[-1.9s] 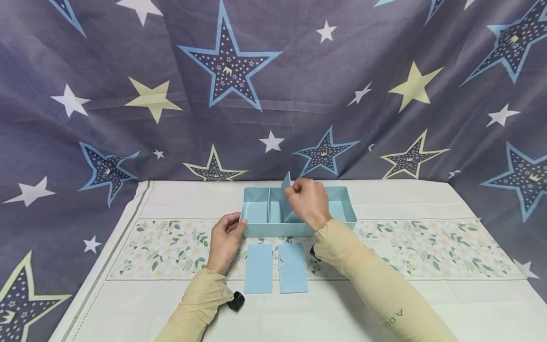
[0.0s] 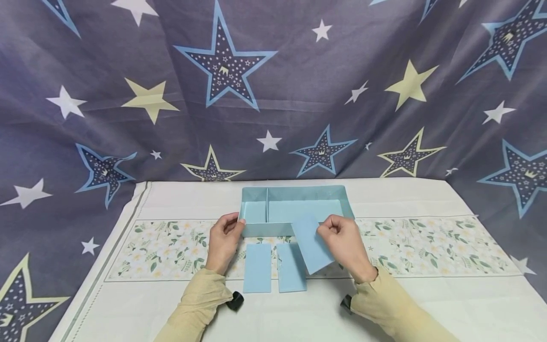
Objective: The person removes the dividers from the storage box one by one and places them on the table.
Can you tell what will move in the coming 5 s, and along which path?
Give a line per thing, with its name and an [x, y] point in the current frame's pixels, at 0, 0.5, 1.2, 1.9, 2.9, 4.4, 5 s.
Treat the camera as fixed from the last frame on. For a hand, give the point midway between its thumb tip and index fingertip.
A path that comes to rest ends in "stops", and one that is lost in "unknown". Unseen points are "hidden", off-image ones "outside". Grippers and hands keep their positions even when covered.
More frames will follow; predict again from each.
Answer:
light blue plastic divider: [313, 244] [321, 260] [318, 261] [319, 262] [322, 265] [322, 267] [318, 273]
right hand: [315, 232] [321, 246] [320, 253] [320, 254] [327, 256] [329, 257] [327, 251]

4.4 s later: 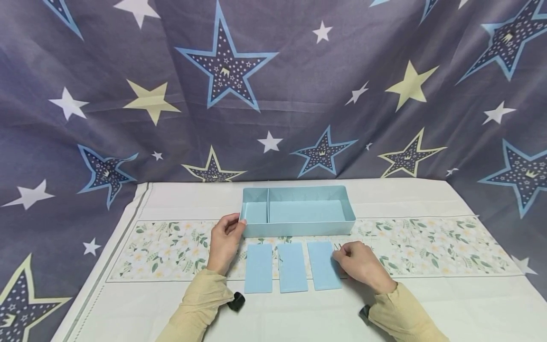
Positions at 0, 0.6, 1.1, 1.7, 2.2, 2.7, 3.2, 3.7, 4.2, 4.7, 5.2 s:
right hand: [330, 257] [328, 251] [326, 246] [310, 232] [295, 219] [282, 213] [273, 210] [269, 208] stops

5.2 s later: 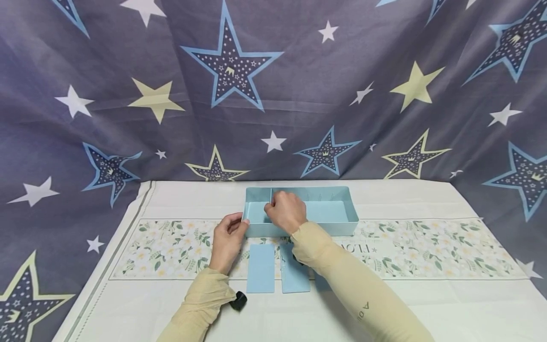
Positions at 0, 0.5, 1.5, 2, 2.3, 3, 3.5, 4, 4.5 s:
light blue plastic divider: [272, 204] [271, 204] [272, 202] [271, 198] [272, 197] [277, 194] [285, 201] [295, 208] [302, 217]
right hand: [267, 208] [266, 207] [268, 201] [269, 197] [271, 193] [278, 188] [285, 194] [296, 199] [303, 211]

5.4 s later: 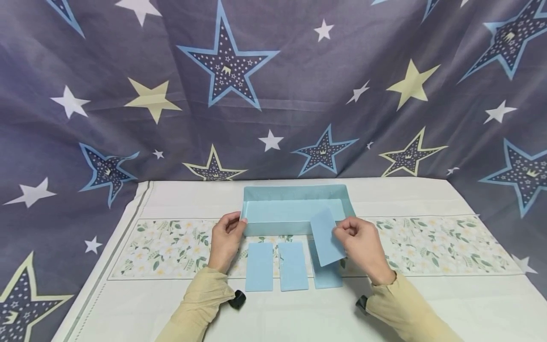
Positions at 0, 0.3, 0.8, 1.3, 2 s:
light blue plastic divider: [327, 237] [339, 244] [354, 250] [357, 257] [358, 258]
right hand: [329, 230] [340, 236] [355, 243] [357, 250] [361, 253]

